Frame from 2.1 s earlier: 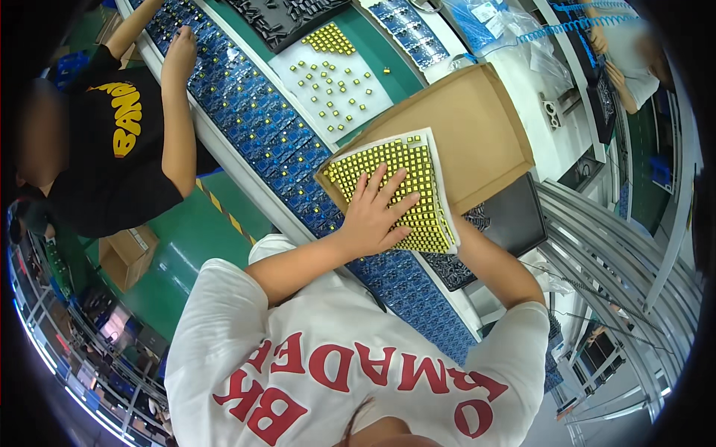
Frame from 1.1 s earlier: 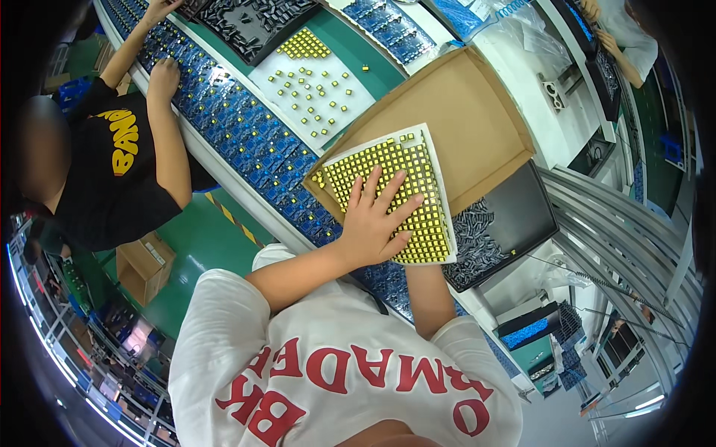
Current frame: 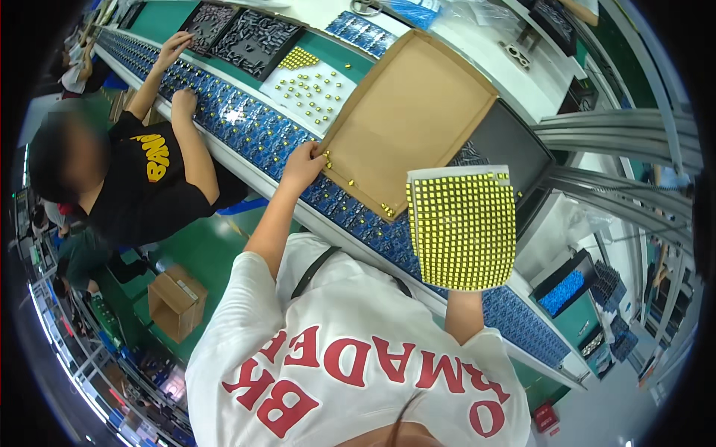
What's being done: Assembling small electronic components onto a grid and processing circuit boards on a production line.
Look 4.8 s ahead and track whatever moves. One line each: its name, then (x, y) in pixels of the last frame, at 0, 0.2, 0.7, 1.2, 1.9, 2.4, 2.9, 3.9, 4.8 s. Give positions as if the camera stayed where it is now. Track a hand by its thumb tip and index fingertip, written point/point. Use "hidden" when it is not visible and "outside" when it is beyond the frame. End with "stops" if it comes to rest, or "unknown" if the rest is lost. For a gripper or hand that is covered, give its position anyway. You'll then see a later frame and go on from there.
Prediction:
white sheet of yellow components: (462, 228) (475, 253) (440, 229) (407, 182) (391, 168) (386, 178) (381, 150) (384, 142) (396, 130)
shallow cardboard tray: (409, 118) (401, 118) (257, 42) (302, 32) (310, 33) stops
bunch of loose yellow components: (351, 183) (343, 180) (231, 128) (257, 90) (274, 82) stops
left hand: (322, 153)/(319, 151) (315, 144)/(312, 144) (203, 104)/(205, 98) (230, 67)/(234, 72) (316, 99)/(313, 83) (371, 132)/(365, 136) (359, 112)/(350, 118) (364, 105)/(352, 110) (404, 141)/(403, 110)
right hand: (455, 230)/(432, 222) (467, 255)/(446, 245) (449, 214)/(429, 201) (427, 164)/(406, 151) (407, 147)/(386, 136) (420, 159)/(400, 150) (447, 148)/(425, 138) (440, 145)/(429, 137) (435, 144)/(444, 139)

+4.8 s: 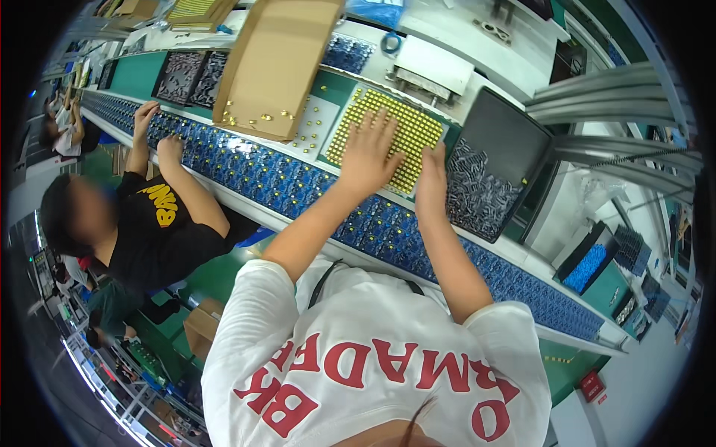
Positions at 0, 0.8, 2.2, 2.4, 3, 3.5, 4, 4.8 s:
shallow cardboard tray: (277, 61) (277, 61) (393, 130) (395, 143) (405, 158) (418, 177) (359, 205) (322, 211)
bunch of loose yellow components: (257, 117) (257, 117) (321, 211) (324, 232) (333, 248) (346, 254) (335, 251) (325, 263)
left hand: (396, 149)/(388, 118) (259, 152)/(260, 149) (327, 228)/(339, 215) (336, 249)/(350, 234) (347, 265)/(359, 246) (355, 277)/(362, 260) (328, 270)/(331, 253) (303, 248)/(305, 228)
right hand: (426, 146)/(437, 138) (335, 133)/(348, 113) (440, 308)/(438, 307) (426, 276)/(427, 275) (423, 265)/(420, 264) (421, 264)/(418, 264) (443, 282)/(439, 276) (353, 285)/(342, 280)

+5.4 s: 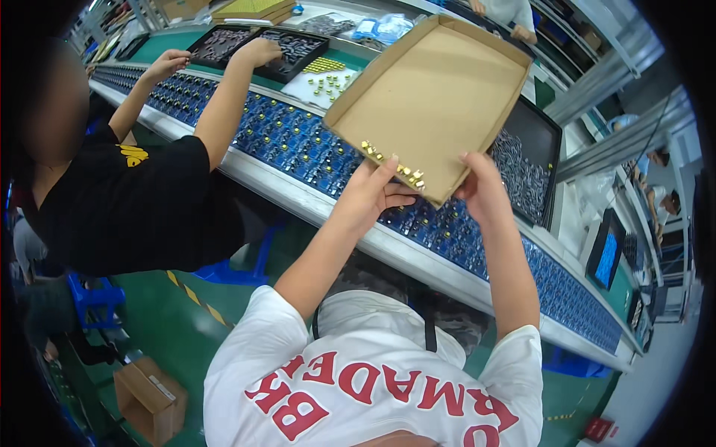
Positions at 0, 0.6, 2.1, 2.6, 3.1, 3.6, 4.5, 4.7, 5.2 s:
shallow cardboard tray: (431, 106) (419, 14) (385, 65) (453, 69) (475, 75) stops
bunch of loose yellow components: (401, 169) (384, 74) hidden hidden (375, 91) (375, 91) hidden hidden hidden
left hand: (390, 161)/(393, 147) (301, 83)/(302, 78) (259, 76)/(269, 61) (362, 61)/(362, 56) (427, 128)/(428, 123) (427, 146)/(430, 142) (489, 171)/(488, 164) (495, 178)/(492, 174) (484, 194)/(484, 189)
right hand: (462, 150)/(448, 145) (427, 54)/(435, 51) (380, 125)/(376, 120) (445, 73)/(423, 81) (517, 181)/(520, 175) (533, 186)/(533, 182) (601, 244)/(605, 245) (594, 265)/(596, 265) (600, 266)/(601, 264)

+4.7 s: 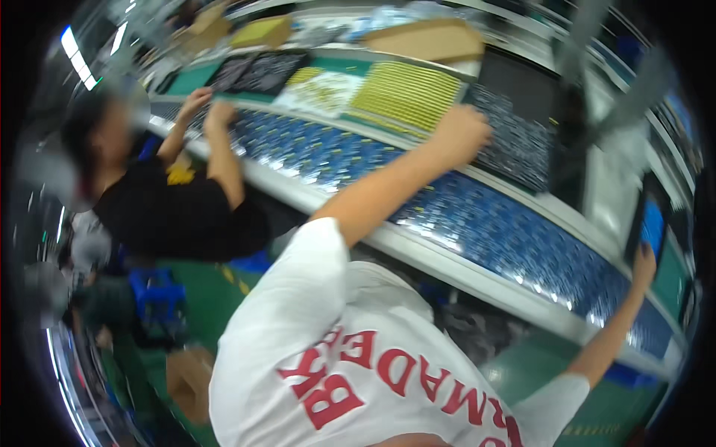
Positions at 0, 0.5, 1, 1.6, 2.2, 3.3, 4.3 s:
small black capacitor: hidden hidden hidden (422, 213) (426, 187) hidden hidden
left hand: (481, 141)/(478, 138) (454, 158)/(453, 154) (423, 247)/(432, 239) (408, 223)/(419, 217) (415, 188)/(421, 184) (438, 186)/(447, 187) (440, 188)/(448, 190)
right hand: (639, 240)/(642, 239) (646, 240)/(647, 237) (625, 208)/(628, 201) (479, 184)/(479, 180) (474, 182)/(472, 179) (657, 229)/(661, 229) (625, 188)/(626, 180)

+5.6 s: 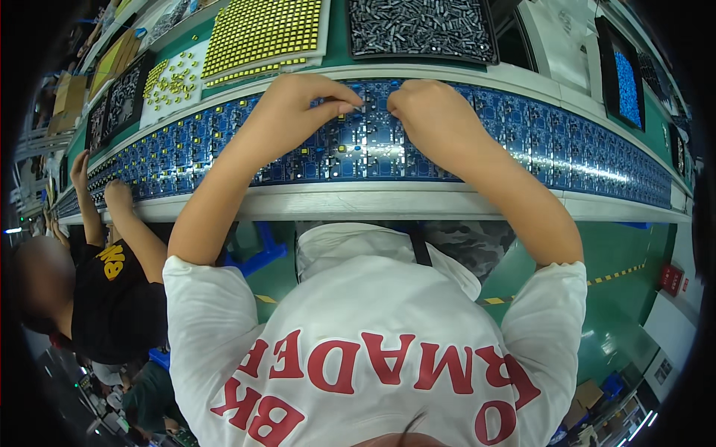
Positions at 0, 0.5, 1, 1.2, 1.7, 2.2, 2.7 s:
left hand: (350, 107)/(357, 100) (347, 114)/(355, 107) (349, 121)/(357, 113) (355, 137)/(365, 130) (355, 141)/(368, 135) (357, 145)/(369, 136) (385, 20)/(377, 17)
right hand: (406, 111)/(401, 108) (404, 117)/(396, 112) (406, 117)/(397, 112) (420, 112)/(406, 104) (622, 81)/(623, 74) (618, 81)/(620, 79) (484, 71)/(472, 56)

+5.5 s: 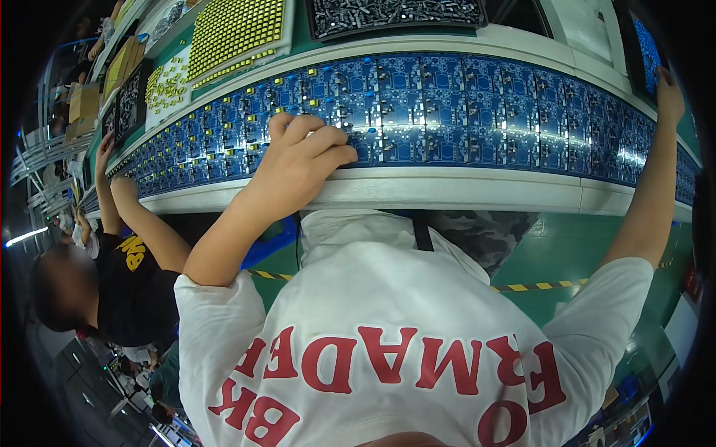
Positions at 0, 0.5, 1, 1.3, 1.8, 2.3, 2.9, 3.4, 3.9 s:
small blue component: hidden hidden (430, 58) (405, 52) (403, 56) (411, 58) hidden hidden hidden
left hand: (330, 161)/(348, 153) (337, 158)/(353, 149) (339, 74)/(350, 65) outside (347, 37)/(352, 35) (344, 68)/(366, 70) (371, 85)/(382, 79) (381, 85)/(384, 79) outside

